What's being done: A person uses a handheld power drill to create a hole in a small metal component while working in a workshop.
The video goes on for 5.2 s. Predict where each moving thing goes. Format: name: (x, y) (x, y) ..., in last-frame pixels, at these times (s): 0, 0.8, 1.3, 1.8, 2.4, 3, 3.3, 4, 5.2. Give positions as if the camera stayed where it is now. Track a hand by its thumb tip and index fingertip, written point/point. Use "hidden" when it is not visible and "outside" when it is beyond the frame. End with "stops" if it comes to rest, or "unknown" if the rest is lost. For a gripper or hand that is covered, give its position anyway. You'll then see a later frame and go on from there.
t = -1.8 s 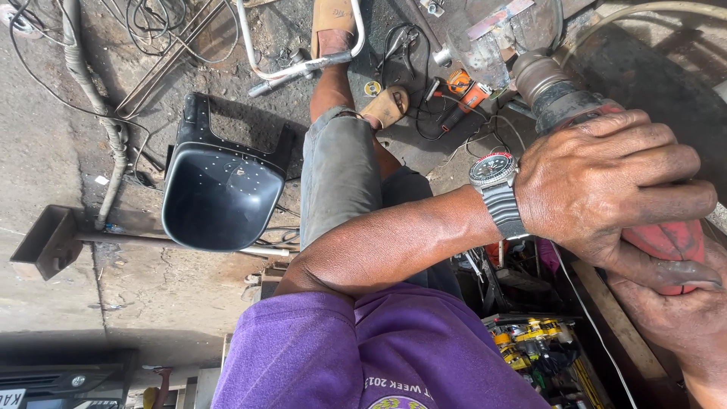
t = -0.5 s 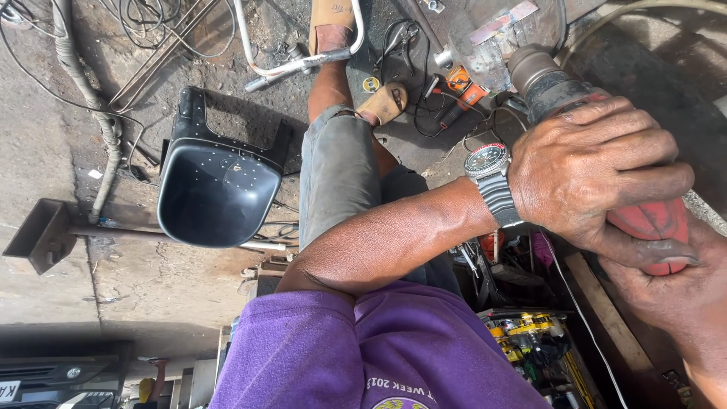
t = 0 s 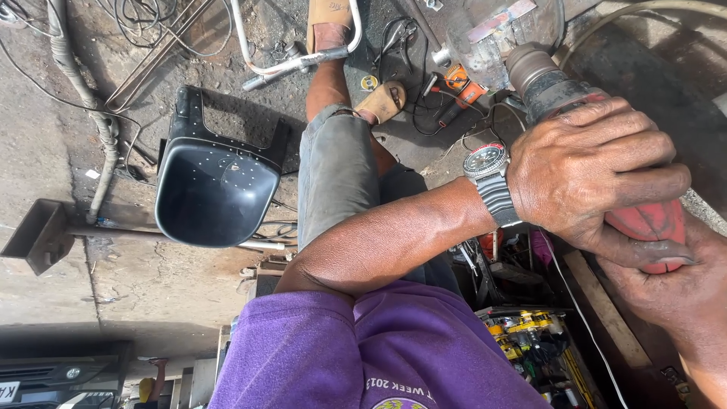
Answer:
red power drill: (591, 142) (589, 142) (586, 140) (586, 140) (586, 141) (585, 140) (585, 141) (585, 139) (545, 105)
left hand: (680, 261)/(677, 182) (664, 261)/(669, 183) (658, 260)/(666, 183) (659, 256)/(667, 183) (653, 255)/(668, 183) (658, 256)/(668, 181) (660, 258)/(667, 183) (653, 256)/(665, 183) (640, 196)/(626, 129)
right hand: (599, 231)/(615, 227) (595, 228)/(612, 219) (595, 230)/(611, 213) (594, 234)/(613, 220) (592, 233)/(613, 222) (591, 235)/(614, 221) (592, 234)/(612, 221) (587, 237)/(614, 227) (572, 194)/(614, 197)

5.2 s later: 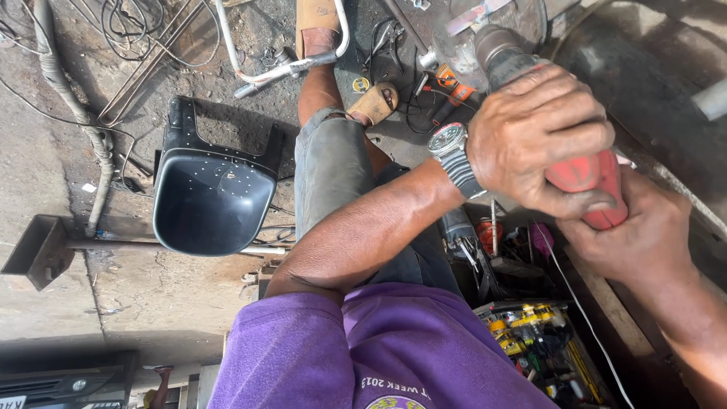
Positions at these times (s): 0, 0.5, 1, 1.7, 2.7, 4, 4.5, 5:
red power drill: (545, 119) (619, 215) (597, 237) (586, 272) (584, 273) (478, 198) (452, 157) (460, 154)
small metal bracket with tube collar: (477, 15) (567, 91) (542, 147) (517, 161) (501, 117) hidden hidden hidden
left hand: (635, 217)/(623, 150) outside/(724, 323) (666, 378)/(666, 322) (544, 306)/(544, 286) (472, 115)/(497, 115) (323, 82)/(323, 75) unknown
right hand: (573, 206)/(614, 210) (663, 306)/(670, 305) (582, 311)/(641, 295) (566, 334)/(579, 308) (561, 329)/(566, 310) (476, 240)/(476, 238) (450, 194)/(449, 197) (455, 197)/(463, 192)

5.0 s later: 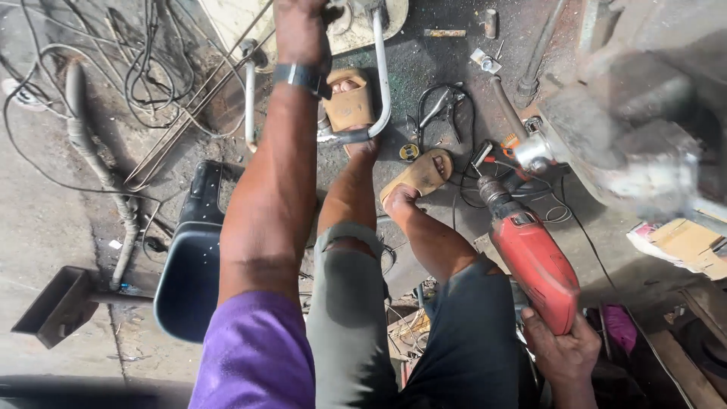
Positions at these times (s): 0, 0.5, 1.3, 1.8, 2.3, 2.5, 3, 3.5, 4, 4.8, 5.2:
red power drill: (528, 250) (561, 329) (578, 404) outside outside outside outside outside outside outside outside
right hand: (525, 314)/(537, 306) (560, 407)/(579, 404) outside outside outside outside outside outside outside outside outside

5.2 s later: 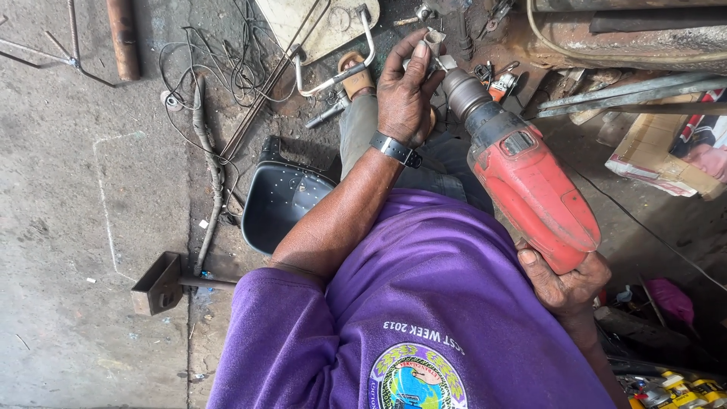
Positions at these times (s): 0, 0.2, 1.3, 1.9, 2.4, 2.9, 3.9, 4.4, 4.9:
red power drill: (525, 180) (526, 176) (527, 178) (507, 141) (464, 78) (440, 41) (441, 84) (441, 87) (437, 45)
small metal bracket with tube collar: (433, 49) (434, 49) (410, 36) (391, 35) (397, 48) (404, 101) (417, 104) (418, 96) (424, 96)
left hand: (423, 50)/(423, 35) (423, 52)/(422, 35) (395, 31)/(395, 21) (394, 19)/(385, 19) (395, 42)/(390, 28) (407, 99)/(401, 88) (417, 100)/(417, 95) (418, 90)/(420, 88) (422, 77)/(422, 72)
right hand: (527, 249)/(531, 240) (525, 248)/(532, 236) (525, 255)/(529, 249) (500, 206)/(501, 204) (460, 113)/(465, 121) (453, 66)/(448, 73) (451, 79)/(436, 83) (441, 82)/(437, 86) (447, 91)/(442, 92)

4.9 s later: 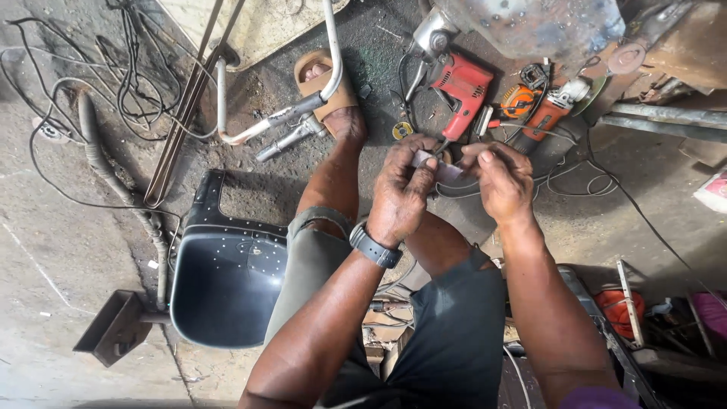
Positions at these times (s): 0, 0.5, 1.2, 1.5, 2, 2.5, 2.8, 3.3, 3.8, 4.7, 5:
small metal bracket with tube collar: (438, 169) (555, 141) (692, 3) outside outside outside outside outside outside outside outside
steel vise handle: (437, 40) (437, 40) (396, 7) (492, 110) (493, 102) (465, 70) outside (460, 93) (355, 0) (489, 105) (472, 87)
left hand: (434, 157)/(434, 140) (448, 124)/(440, 72) (266, 63)/outside (355, 113)/(398, 42) (447, 106)/(450, 53) (464, 111)/(470, 97) outside (433, 108)/(492, 126) (245, 14)/outside (541, 131)/(503, 98) (499, 134)/(484, 134)
right hand: (482, 150)/(470, 145) (596, 176)/(593, 157) outside/(725, 37) (705, 48)/(689, 36) (648, 21)/(635, 7) (633, 13)/outside (638, 2)/(598, 5) (633, 2)/(597, 3) (626, 0)/(599, 2) (613, 64)/(555, 78) (550, 62)/(518, 80)

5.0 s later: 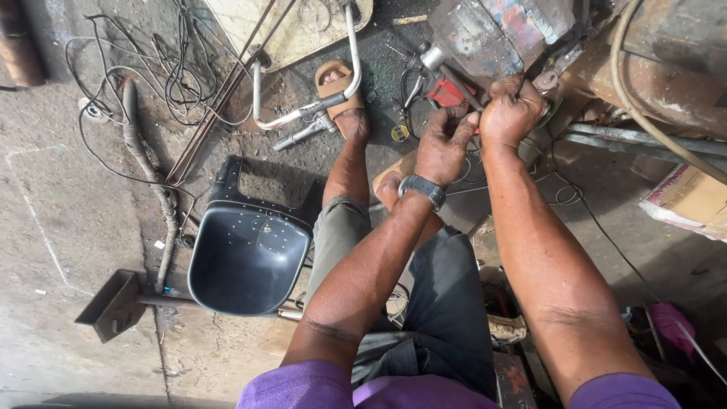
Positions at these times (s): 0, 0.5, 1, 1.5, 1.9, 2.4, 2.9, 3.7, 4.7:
red power drill: (450, 91) (450, 91) (447, 105) (484, 163) outside hidden hidden hidden hidden
left hand: (477, 120)/(467, 122) (389, 162)/(391, 161) (418, 172)/(415, 171) (455, 220)/(451, 202) (665, 386)/(643, 309) outside outside outside outside
right hand: (515, 77)/(493, 88) (472, 134)/(467, 138) (435, 132)/(446, 130) (478, 199)/(490, 193) (559, 352)/(581, 352) outside (700, 405)/outside (719, 340)/outside (726, 324)/outside

